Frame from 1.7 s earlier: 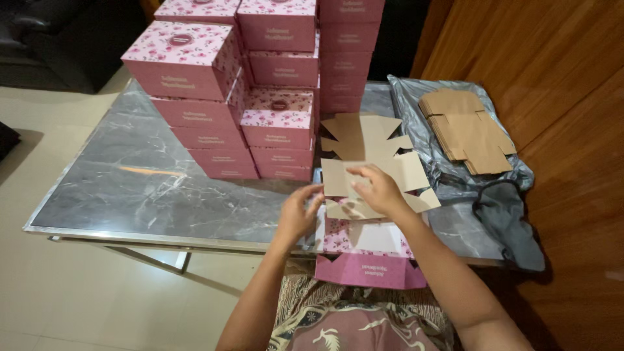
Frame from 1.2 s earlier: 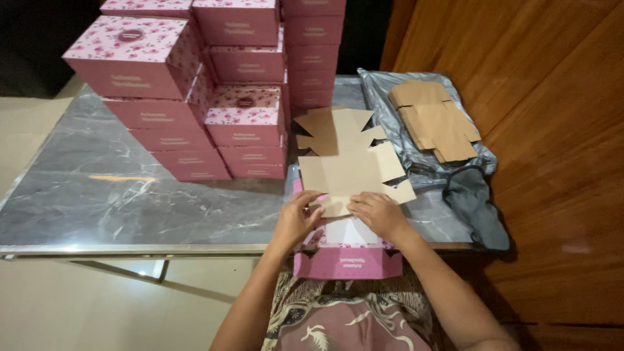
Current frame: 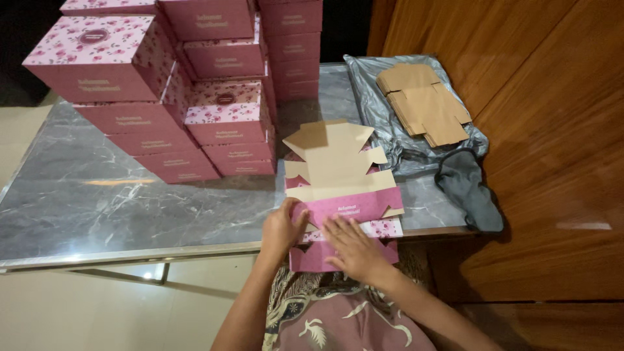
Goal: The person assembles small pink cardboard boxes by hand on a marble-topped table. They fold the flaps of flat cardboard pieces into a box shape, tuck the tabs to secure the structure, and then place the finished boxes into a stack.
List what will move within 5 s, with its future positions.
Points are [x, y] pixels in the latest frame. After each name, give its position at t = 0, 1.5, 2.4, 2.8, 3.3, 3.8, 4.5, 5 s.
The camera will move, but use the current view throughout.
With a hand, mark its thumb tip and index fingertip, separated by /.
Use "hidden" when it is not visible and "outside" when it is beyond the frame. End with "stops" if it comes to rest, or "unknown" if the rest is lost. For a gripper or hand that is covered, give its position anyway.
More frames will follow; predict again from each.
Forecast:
pink floral cardboard box: [339, 180] [335, 197] [328, 200] [338, 194] [342, 200] [344, 200] [343, 227] [344, 216]
left hand: [308, 212]/[297, 202] [277, 210]/[279, 189] [296, 214]/[285, 208] [297, 221]/[297, 218] [298, 260]/[307, 225] [301, 244]/[315, 222] [302, 250]/[309, 223] [300, 239]/[307, 228]
right hand: [324, 258]/[324, 223] [391, 205]/[400, 212] [330, 255]/[326, 224] [383, 227]/[406, 186] [373, 168]/[365, 146] [344, 146]/[339, 127] [347, 227]/[330, 204] [351, 159]/[337, 144]

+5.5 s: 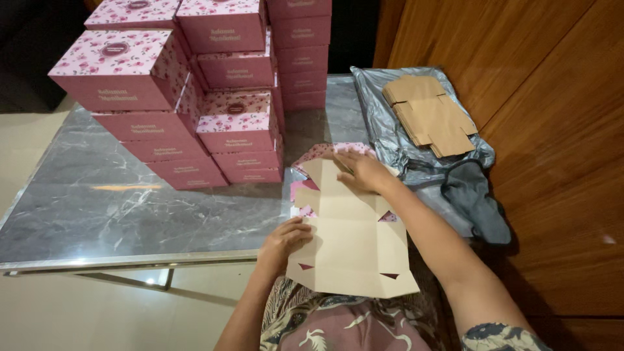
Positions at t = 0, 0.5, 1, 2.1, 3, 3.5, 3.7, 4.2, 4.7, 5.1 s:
pink floral cardboard box: [347, 226] [344, 205] [343, 208] [342, 207] [354, 197] [358, 195] [358, 195] [357, 195] stops
left hand: [303, 243]/[309, 236] [289, 210]/[277, 187] [313, 220]/[294, 193] [311, 226]/[315, 195] [345, 207]/[341, 207] [356, 206]/[352, 208] [356, 205]/[354, 206] [359, 209]/[355, 210] [351, 213]/[352, 219] [348, 216]/[358, 228]
right hand: [341, 177]/[336, 154] [424, 180]/[424, 167] [410, 215]/[419, 197] [401, 218]/[401, 197] [390, 264]/[395, 250] [395, 239]/[404, 236] [400, 233]/[408, 231] [393, 239]/[401, 235] [399, 233]/[409, 217] [410, 208]/[421, 190]

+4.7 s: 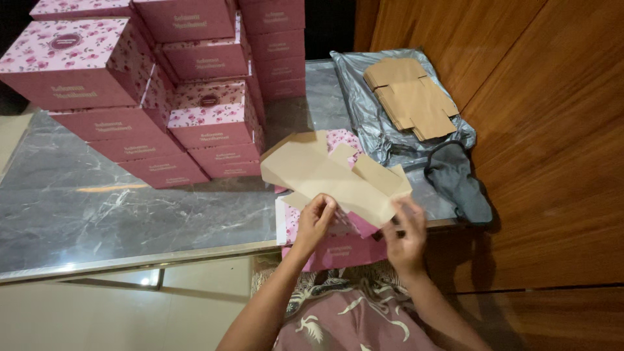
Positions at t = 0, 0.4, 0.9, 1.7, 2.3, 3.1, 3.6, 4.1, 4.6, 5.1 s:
pink floral cardboard box: [336, 182] [335, 186] [322, 195] [325, 181] [334, 173] [343, 168] [334, 171] [333, 171] [334, 190] [337, 185]
left hand: [333, 202]/[335, 208] [331, 205]/[341, 216] [342, 197]/[356, 210] [365, 200]/[368, 208] [339, 210]/[335, 212] [341, 210]/[339, 199] [344, 215]/[341, 203] [347, 216]/[339, 200] [301, 179]/[325, 166] [311, 177]/[329, 174]
right hand: [382, 219]/[391, 202] [393, 193]/[403, 174] [385, 206]/[384, 205] [369, 222]/[369, 208] [393, 202]/[396, 196] [369, 197]/[373, 188] [357, 205]/[359, 195] [352, 209]/[353, 199] [377, 218]/[357, 194] [370, 231]/[366, 197]

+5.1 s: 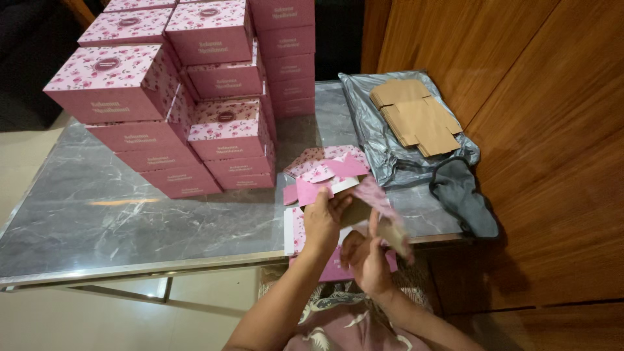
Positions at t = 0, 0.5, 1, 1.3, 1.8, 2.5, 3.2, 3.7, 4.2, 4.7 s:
pink floral cardboard box: [346, 197] [341, 192] [344, 192] [344, 193] [367, 183] [331, 210] [337, 212] stops
left hand: [321, 188]/[338, 186] [337, 205]/[348, 223] [340, 208]/[347, 221] [340, 213]/[356, 214] [357, 259]/[366, 246] [309, 226]/[294, 188] [307, 214]/[300, 198] [305, 211]/[309, 203] [304, 210]/[305, 203] [308, 218]/[305, 202]
right hand: [378, 241]/[374, 209] [392, 201]/[371, 198] [373, 204]/[373, 203] [367, 205]/[365, 198] [367, 192]/[369, 177] [371, 230]/[357, 203] [359, 224]/[371, 198] [358, 222]/[370, 193] stops

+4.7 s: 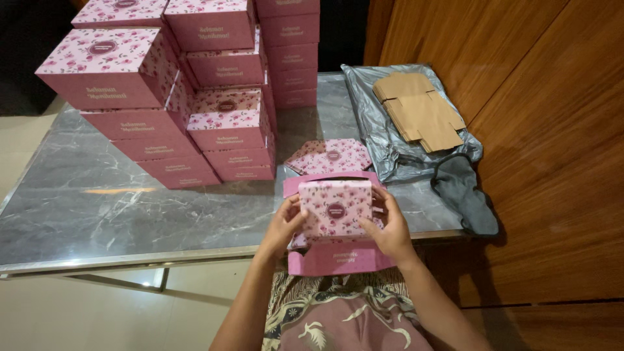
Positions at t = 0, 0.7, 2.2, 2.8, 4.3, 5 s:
pink floral cardboard box: [335, 208] [325, 209] [329, 206] [324, 198] [215, 97] [217, 96]
flat pink floral box blank: [337, 244] [337, 244] [337, 244] [337, 244] [337, 244] [335, 209]
left hand: [307, 213]/[304, 197] [307, 232]/[292, 188] [301, 204]/[296, 180] [296, 201]/[293, 166] [236, 153]/[212, 125] [317, 265]/[324, 221]
right hand: [359, 221]/[371, 187] [351, 239]/[366, 223] [357, 216]/[359, 197] [351, 207]/[359, 183] [258, 98]/[256, 90] [349, 251]/[338, 219]

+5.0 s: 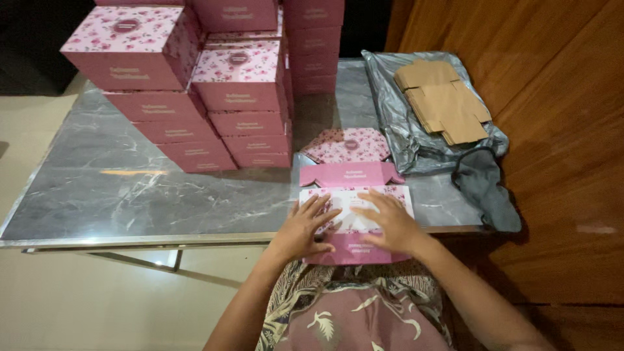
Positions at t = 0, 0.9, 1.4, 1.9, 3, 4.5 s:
flat pink floral box blank: [352, 197] [352, 192] [350, 191] [351, 193] [380, 156] [358, 181]
left hand: [330, 252]/[339, 209] [344, 249]/[346, 200] [328, 270]/[343, 215] [329, 268]/[341, 220] [338, 236]/[335, 211] [312, 217]/[314, 217]
right hand: [363, 240]/[353, 207] [381, 251]/[373, 228] [381, 262]/[371, 230] [383, 261]/[374, 235] [435, 189]/[436, 193] [380, 224]/[373, 209]

